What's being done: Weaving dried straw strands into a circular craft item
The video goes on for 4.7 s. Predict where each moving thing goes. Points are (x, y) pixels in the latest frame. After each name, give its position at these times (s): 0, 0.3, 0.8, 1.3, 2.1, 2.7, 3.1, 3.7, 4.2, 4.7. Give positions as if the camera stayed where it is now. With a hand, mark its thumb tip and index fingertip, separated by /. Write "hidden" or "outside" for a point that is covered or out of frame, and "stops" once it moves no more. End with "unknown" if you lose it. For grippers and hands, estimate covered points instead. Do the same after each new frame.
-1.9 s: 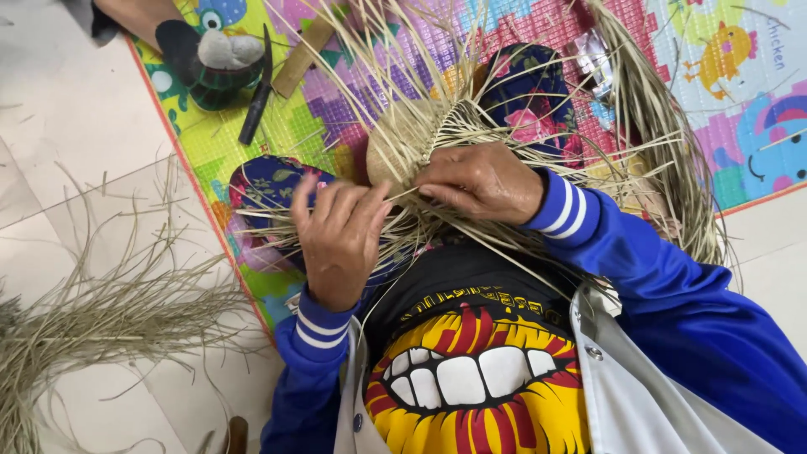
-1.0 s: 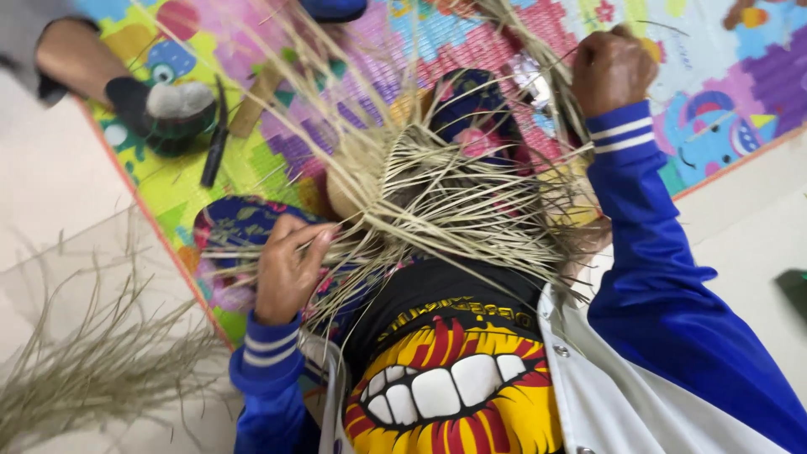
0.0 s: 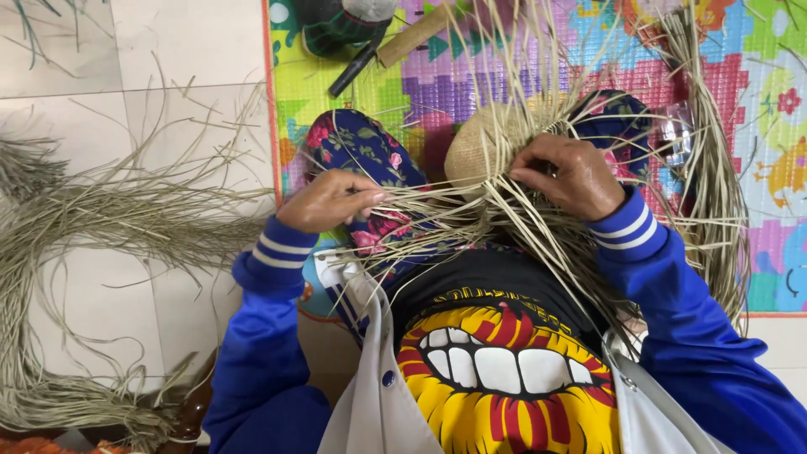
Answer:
partly woven round straw craft: (494, 154) (499, 153) (520, 148) (536, 154) (527, 169) (519, 146) (516, 154) (526, 149) (539, 170) (494, 162)
left hand: (379, 199)/(387, 200) (361, 220)/(374, 221) (368, 207)/(378, 207) (393, 196)/(394, 183) (489, 217)/(499, 199) (481, 184)/(468, 143) (484, 193)/(472, 148) (489, 187)/(470, 145) (560, 229)/(584, 181) (540, 267)/(550, 230)
right hand: (513, 175)/(517, 171) (521, 177)/(526, 171) (534, 170)/(540, 163) (549, 182)/(553, 172) (522, 199)/(524, 195) (634, 244)/(621, 250) (573, 289)/(567, 289) (656, 195)/(661, 186) (561, 240)/(565, 237) (576, 361)/(580, 378)

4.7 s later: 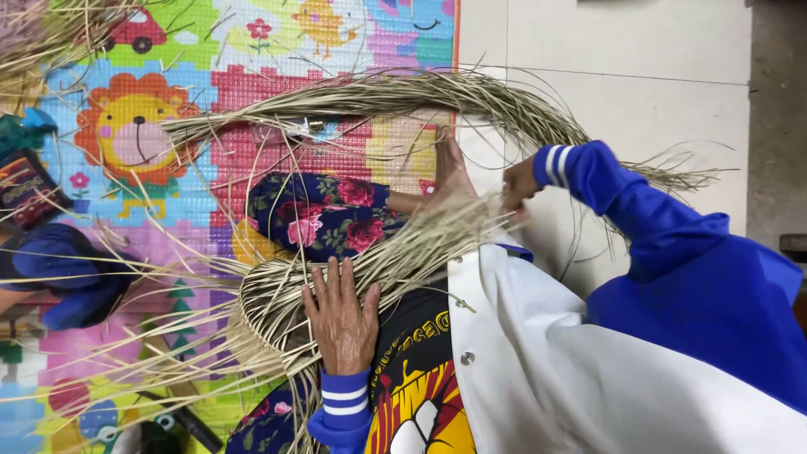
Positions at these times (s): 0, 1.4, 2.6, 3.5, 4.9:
partly woven round straw craft: (269, 311) (268, 316) (271, 323) (276, 319) (284, 284)
left hand: (379, 286)/(347, 263) (377, 285)/(346, 264) (377, 287)/(355, 259) (384, 289)/(363, 265) (265, 390)/(279, 393)
right hand: (505, 215)/(523, 215) (502, 22)/(502, 18) (412, 167)/(411, 168) (619, 86)/(620, 85) (262, 182)/(260, 183)

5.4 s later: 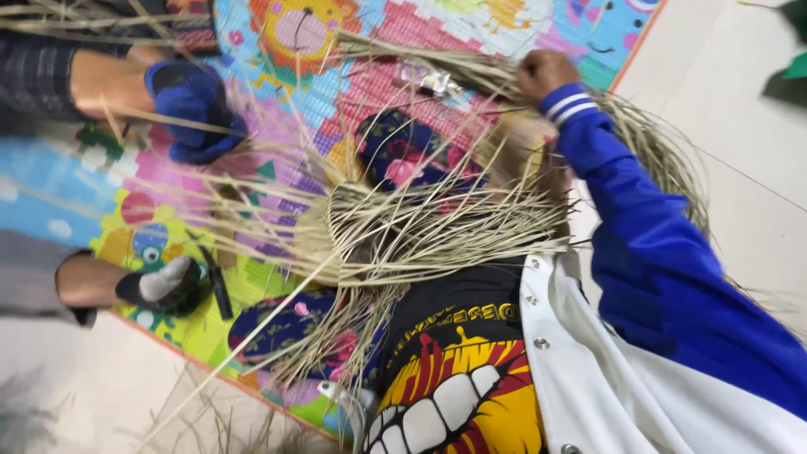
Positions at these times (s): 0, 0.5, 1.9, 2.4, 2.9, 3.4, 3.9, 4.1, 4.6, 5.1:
partly woven round straw craft: (335, 233) (354, 232) (369, 215) (371, 216) (371, 215) (394, 181) (384, 200) (382, 211) (371, 217) (369, 216)
right hand: (523, 66)/(526, 67) (413, 163)/(401, 157) (371, 244)/(368, 242) (358, 243)/(362, 236) (357, 252)/(361, 242) (378, 218)/(379, 211) (370, 244)/(371, 235) (366, 250)/(370, 241) (360, 254)/(365, 243) (365, 264)/(356, 252)

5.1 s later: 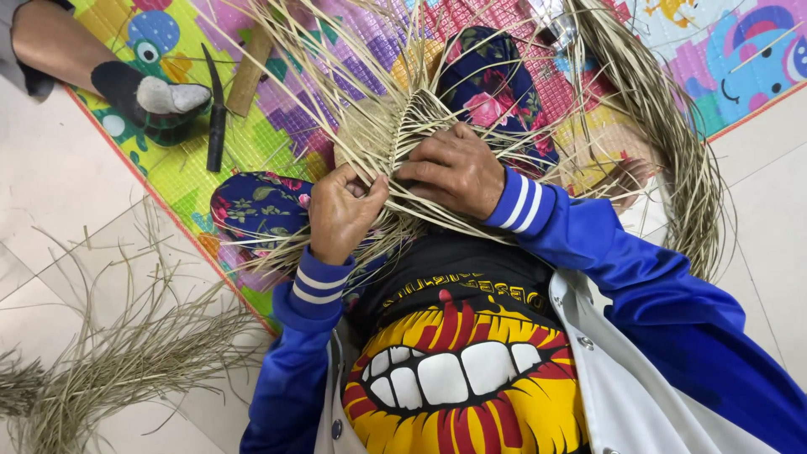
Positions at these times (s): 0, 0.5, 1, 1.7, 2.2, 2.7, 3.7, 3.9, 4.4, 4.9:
partly woven round straw craft: (387, 141) (390, 139) (388, 137) (387, 140) (384, 140) (390, 135) (406, 140) (413, 138) (406, 136) (403, 138)
left hand: (387, 184)/(373, 194) (381, 183)/(378, 190) (385, 190)/(379, 191) (381, 185)/(381, 187) (391, 179)/(380, 178) (383, 174)/(380, 179) (406, 175)/(389, 169) (408, 178)/(392, 172) (396, 180)/(383, 179) (397, 181)/(383, 180)
right hand: (404, 189)/(397, 172) (387, 175)/(385, 172) (382, 172)/(379, 162) (395, 191)/(393, 189) (376, 145)/(372, 143) (397, 168)/(403, 160) (538, 164)/(532, 181) (604, 143)/(598, 167) (653, 131)/(642, 144) (669, 129)/(662, 130)

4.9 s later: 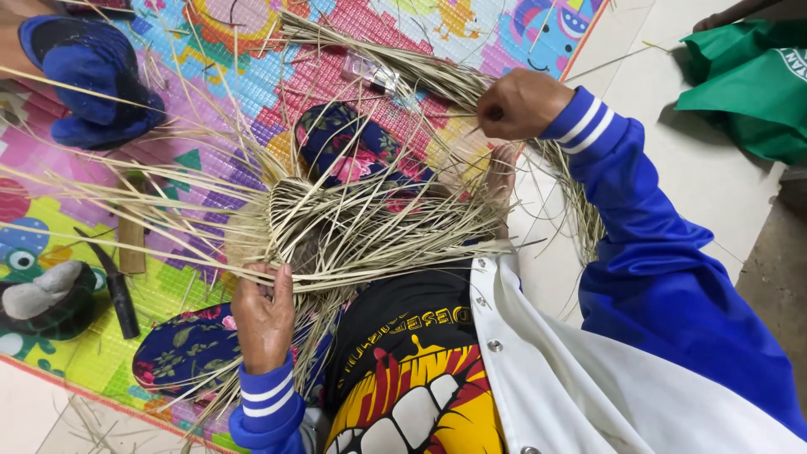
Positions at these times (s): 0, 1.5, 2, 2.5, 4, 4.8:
partly woven round straw craft: (275, 230) (260, 234) (259, 233) (258, 233) (253, 230) (249, 234)
left hand: (287, 269)/(276, 273) (267, 278)/(272, 281) (268, 282)/(274, 281) (268, 280)/(272, 284) (274, 285)/(273, 287) (270, 280)/(271, 291)
right hand: (487, 120)/(484, 123) (307, 264)/(299, 259) (299, 275)/(305, 270) (301, 269)/(298, 260) (251, 276)/(251, 266) (244, 267)/(249, 266)

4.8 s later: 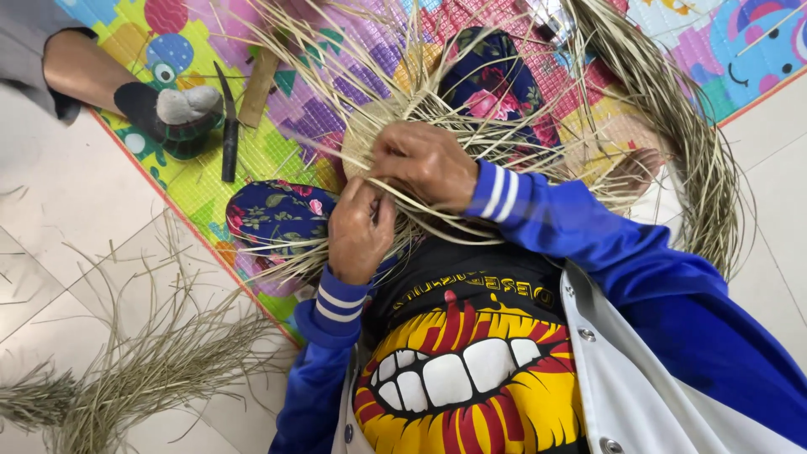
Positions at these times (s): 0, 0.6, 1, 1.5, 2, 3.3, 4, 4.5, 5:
left hand: (389, 192)/(385, 203) (386, 186)/(382, 180) (381, 190)/(385, 183) (388, 186)/(386, 192) (391, 187)/(390, 192) (392, 186)/(393, 189) (391, 184)/(383, 191) (398, 173)/(381, 192) (388, 150)/(380, 183)
right hand: (373, 169)/(377, 169) (387, 189)/(382, 173) (398, 217)/(395, 206) (416, 204)/(408, 192) (412, 205)/(422, 192) (419, 205)/(428, 195) (412, 168)/(406, 164) (413, 200)/(428, 198) (433, 218)/(431, 198)

